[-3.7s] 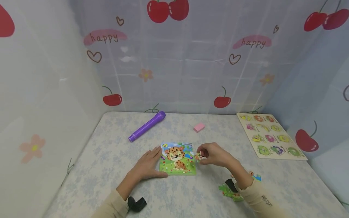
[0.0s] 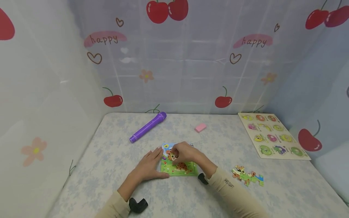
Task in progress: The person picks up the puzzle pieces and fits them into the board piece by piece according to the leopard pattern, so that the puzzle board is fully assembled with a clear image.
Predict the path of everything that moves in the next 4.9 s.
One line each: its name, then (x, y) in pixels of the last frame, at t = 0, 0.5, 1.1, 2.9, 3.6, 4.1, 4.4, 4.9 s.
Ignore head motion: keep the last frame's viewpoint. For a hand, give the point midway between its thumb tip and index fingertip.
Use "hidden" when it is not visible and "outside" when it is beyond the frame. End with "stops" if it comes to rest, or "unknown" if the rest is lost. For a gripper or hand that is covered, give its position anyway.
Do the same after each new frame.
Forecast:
leopard face puzzle piece: (238, 171) (238, 171) hidden (239, 172) (238, 169) (238, 163) (236, 160) (232, 158)
right hand: (174, 159) (178, 160) (199, 163) (241, 174) (241, 172) (241, 165) (239, 162) (235, 160)

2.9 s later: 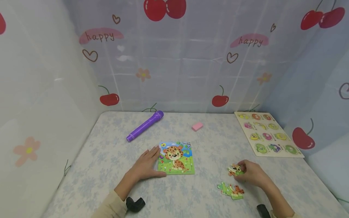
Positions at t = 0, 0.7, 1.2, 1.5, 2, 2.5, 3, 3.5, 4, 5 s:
leopard face puzzle piece: (235, 170) (234, 167) (235, 161) (233, 158) (229, 157) (225, 157) (216, 157) (200, 156) (185, 157) (177, 156)
right hand: (237, 172) (237, 170) (237, 164) (236, 160) (232, 159) (228, 158) (219, 157) (204, 157) (188, 158) (178, 156)

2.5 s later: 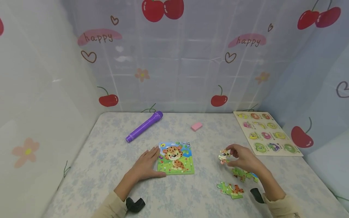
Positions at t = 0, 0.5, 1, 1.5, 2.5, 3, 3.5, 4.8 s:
leopard face puzzle piece: (225, 156) (215, 156) (200, 156) (184, 157) (177, 156) stops
right hand: (227, 158) (219, 157) (203, 157) (188, 158) (178, 156) (178, 157) (176, 156) (196, 159)

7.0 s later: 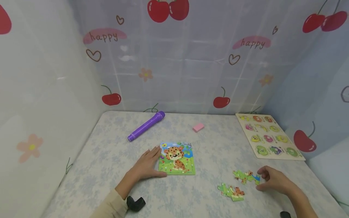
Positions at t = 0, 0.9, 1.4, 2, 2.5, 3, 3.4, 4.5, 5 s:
blue and green puzzle piece: (254, 178) (254, 179) (253, 171) (248, 171) (232, 165) (213, 160) (199, 157) (187, 156) (187, 156)
right hand: (258, 181) (257, 182) (259, 175) (253, 174) (237, 168) (218, 162) (204, 159) (190, 157) (190, 158)

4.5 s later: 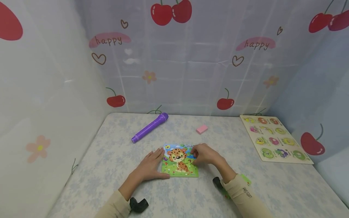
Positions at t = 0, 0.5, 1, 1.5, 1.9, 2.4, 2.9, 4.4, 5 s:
green corner puzzle piece: (228, 193) (228, 193) (228, 193) (228, 193) (228, 193) (228, 193) (228, 193) (228, 187) (225, 179)
right hand: (193, 159) (193, 160) (193, 159) (193, 160) (200, 158) (217, 161) (225, 178) (230, 190) (225, 182)

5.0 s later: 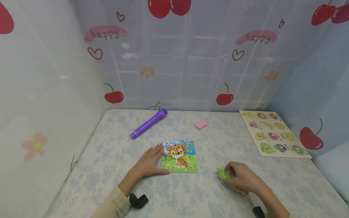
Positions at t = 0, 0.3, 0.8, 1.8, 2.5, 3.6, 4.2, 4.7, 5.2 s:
green corner puzzle piece: (224, 174) (222, 175) (223, 176) (225, 177) (225, 177) (210, 165) (183, 164) (171, 164) (169, 164)
right hand: (224, 178) (223, 178) (225, 176) (227, 178) (229, 178) (213, 167) (186, 165) (175, 166) (172, 167)

